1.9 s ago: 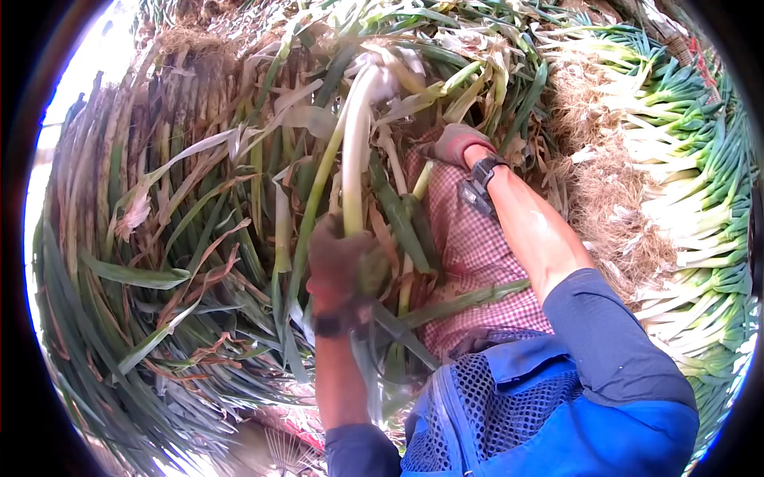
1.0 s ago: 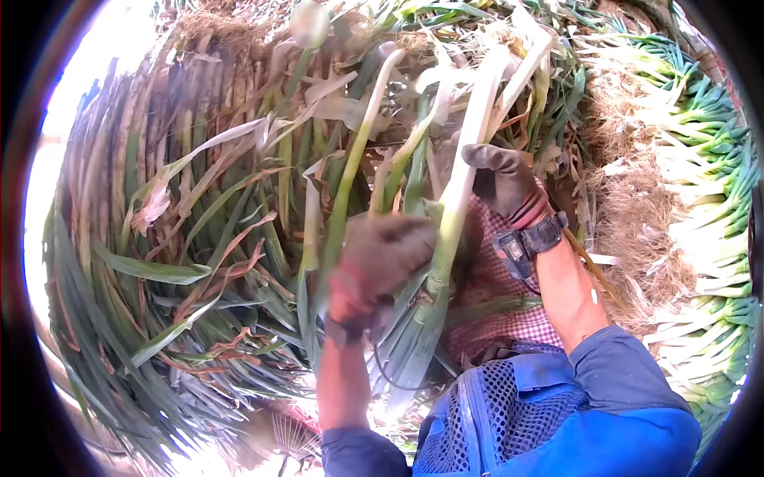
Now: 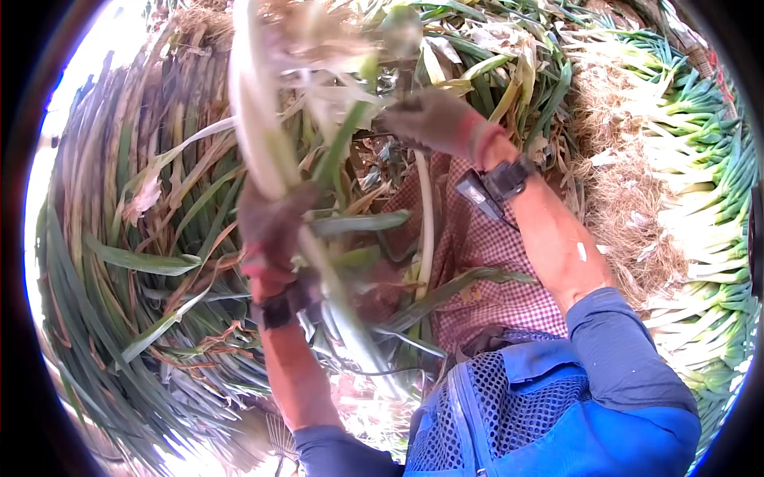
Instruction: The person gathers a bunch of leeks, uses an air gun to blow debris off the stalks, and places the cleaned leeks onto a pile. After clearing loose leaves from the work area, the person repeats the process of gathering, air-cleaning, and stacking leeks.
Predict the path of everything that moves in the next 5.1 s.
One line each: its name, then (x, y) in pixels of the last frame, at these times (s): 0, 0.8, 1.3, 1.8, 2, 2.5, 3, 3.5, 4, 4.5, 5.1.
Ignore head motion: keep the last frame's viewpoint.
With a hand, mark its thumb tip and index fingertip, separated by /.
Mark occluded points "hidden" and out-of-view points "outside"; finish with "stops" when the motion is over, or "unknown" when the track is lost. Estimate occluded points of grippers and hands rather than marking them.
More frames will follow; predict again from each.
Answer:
bunch of peeled leeks: (281, 185) (294, 237) (273, 296) (310, 315) (334, 309) (294, 350) (285, 369) (276, 344) (300, 327) (266, 333) (238, 368)
left hand: (309, 185)/(294, 168) (322, 251)/(308, 218) (316, 310)/(296, 283) (352, 350)/(332, 318) (369, 336)/(347, 303) (334, 374)/(334, 347) (316, 392)/(307, 349) (297, 348)/(286, 317) (318, 338)/(311, 298) (284, 335)/(276, 307) (263, 377)/(252, 342)
right hand: (379, 123)/(390, 125) (302, 180)/(299, 192) (330, 320)/(313, 208) (299, 124)/(284, 70) (375, 44)/(381, 27) (351, 244)/(312, 181) outside (366, 362)/(354, 351) (342, 268)/(338, 239) (445, 209)/(452, 199) (369, 379)/(363, 363)

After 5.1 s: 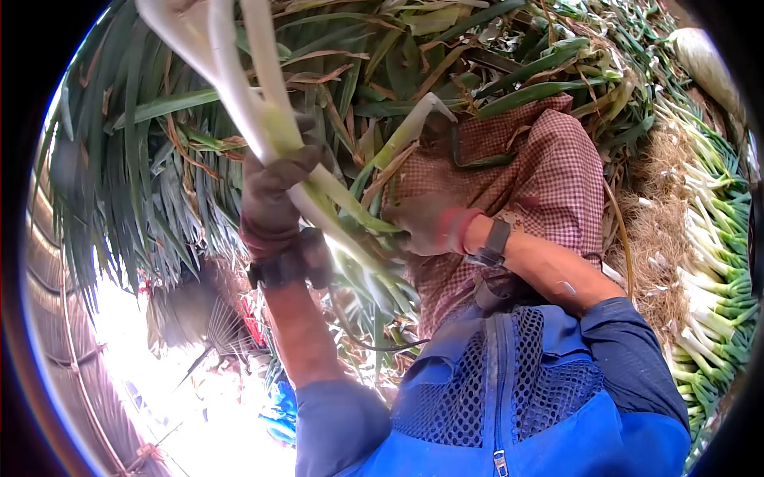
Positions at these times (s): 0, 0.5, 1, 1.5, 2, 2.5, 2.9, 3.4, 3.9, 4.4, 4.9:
bunch of peeled leeks: (277, 137) (275, 115) (517, 86) hidden (691, 54) (678, 73) (681, 82) (662, 52) (655, 59) (664, 65) (657, 80)
left hand: (301, 156)/(311, 123) (281, 141)/(287, 115) (544, 162)/(529, 57) (480, 95)/(468, 63) (623, 5)/(610, 14) (455, 52)/(450, 52) (591, 54)/(580, 58) (600, 144)/(586, 150) (576, 129)/(568, 125) (606, 135)/(582, 110) (679, 321)/(665, 308)
right hand: (392, 246)/(390, 230) (509, 65)/outside outside unknown

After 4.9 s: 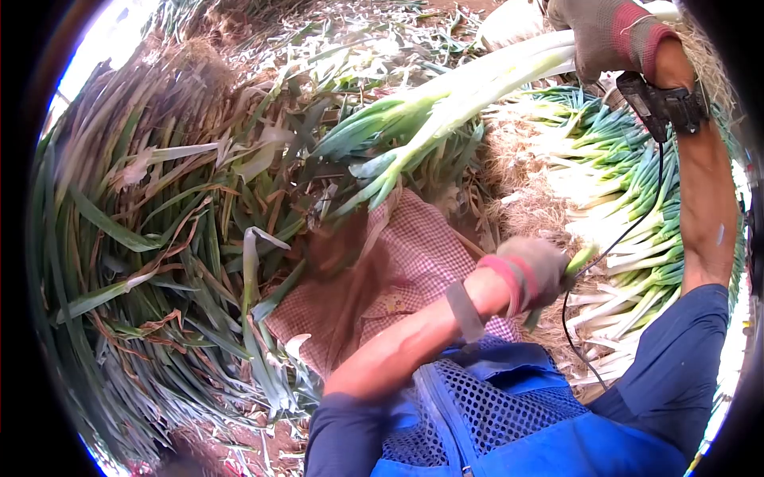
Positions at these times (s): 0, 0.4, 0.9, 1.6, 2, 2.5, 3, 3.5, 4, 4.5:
bunch of peeled leeks: (466, 92) (463, 105) (488, 75) (482, 192) (423, 203) (677, 156) (620, 225) stops
loose green leek leaf: (575, 265) (494, 284) (494, 284) (494, 284) (494, 284) (494, 284) (494, 284) (494, 284) (494, 284) hidden
left hand: (566, 279)/(546, 280) (471, 127)/(488, 137) (507, 63)/(512, 63) (490, 170)/(484, 165) (468, 150)/(478, 159) (681, 188)/(694, 143) (389, 198)/(392, 192) (359, 255)/(361, 251) (393, 256)/(396, 242) (546, 226)/(550, 210)
right hand: (621, 28)/(616, 8) (595, 79)/(586, 58) (617, 154)/(611, 118) (537, 266)/(524, 262) (553, 273)/(556, 260) (686, 214)/(682, 214) (638, 255)/(622, 255) (503, 236)/(506, 228) (659, 231)/(661, 234) (675, 243)/(676, 256)

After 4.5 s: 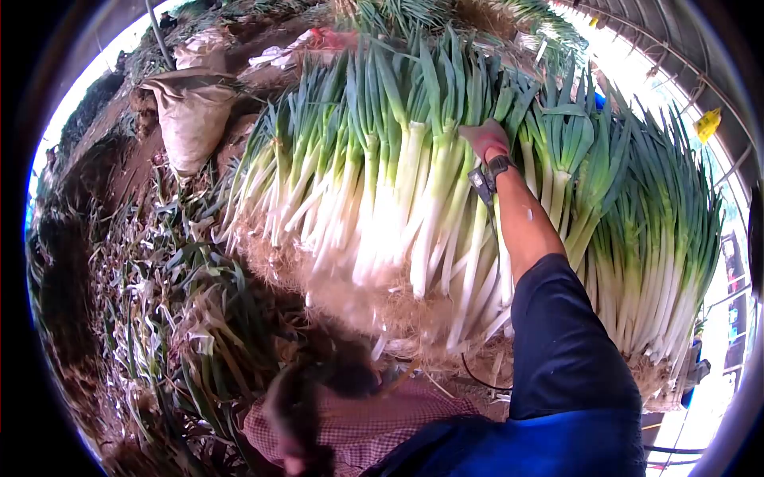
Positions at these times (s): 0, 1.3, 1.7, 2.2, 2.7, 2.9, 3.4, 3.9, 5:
green and white leaf strip: hidden (260, 361) (327, 343) stops
left hand: (309, 381)/(295, 363) (390, 364)/(393, 359) (292, 460)/(290, 448) (300, 463)/(306, 454) outside outside outside outside outside
right hand: (461, 124)/(479, 127) (270, 348)/(263, 324) (327, 407)/(335, 395) (278, 428)/(283, 415) outside outside outside outside outside

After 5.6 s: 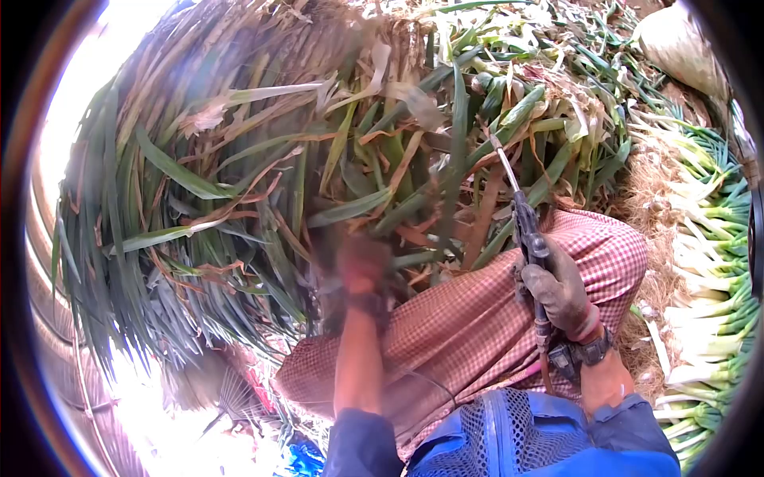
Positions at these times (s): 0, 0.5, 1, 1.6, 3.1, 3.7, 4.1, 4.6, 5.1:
air gun with hose: (529, 229) (521, 234) (476, 257) (542, 222) (492, 160) (494, 157) (496, 154) (494, 218) (487, 209)
bunch of unpeeled leeks: (388, 167) (413, 204) (418, 169) stops
single thick leek: hidden hidden hidden (467, 165) (463, 164) (468, 162) (472, 173) (581, 216) hidden
left hand: (386, 243)/(369, 246) (415, 303)/(381, 281) (487, 247)/(491, 238) (494, 197)/(475, 188) (477, 199)/(458, 183) (481, 203)/(459, 193) (482, 219)/(467, 206) (529, 290)/(523, 277) (458, 215)/(454, 201)
right hand: (528, 266)/(519, 249) (520, 268)/(521, 240) (486, 316)/(504, 254) (534, 268)/(563, 219) (501, 191)/(512, 143) (501, 192)/(518, 144) (500, 189)/(519, 141) (505, 266)/(518, 205) (496, 244)/(508, 193)

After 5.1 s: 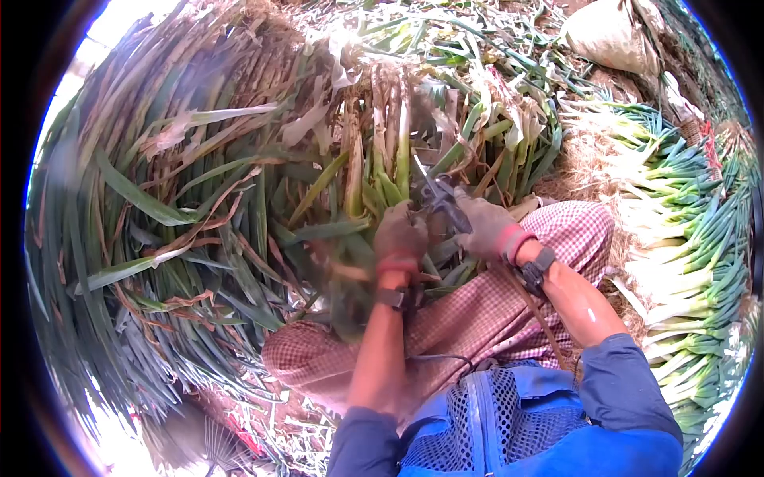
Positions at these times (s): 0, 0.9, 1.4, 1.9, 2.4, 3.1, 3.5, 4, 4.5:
air gun with hose: (444, 203) (451, 180) (475, 258) (455, 172) (463, 194) (494, 250) (489, 236) (489, 226) (459, 212)
single slender leek: (403, 161) (411, 145) (421, 157) (435, 172) (435, 172) (435, 172) (435, 172) (435, 172) (461, 156)
single leek: hidden hidden (391, 167) (401, 170) (401, 166) (413, 179) (409, 179) (417, 179) (445, 160)
left hand: (418, 212)/(412, 201) (417, 195)/(402, 191) (415, 192)/(406, 193) (415, 190)/(403, 198) (415, 186)/(404, 196) (413, 209)/(413, 210) (420, 200)/(406, 206) (425, 204)/(420, 204) (459, 231)/(451, 228)
right hand: (458, 232)/(461, 185) (468, 208)/(466, 168) (494, 294)/(491, 241) (476, 200)/(475, 159) (485, 221)/(480, 186) (513, 279)/(507, 233) (512, 270)/(505, 232) (506, 276)/(505, 226) (475, 255)/(475, 192)

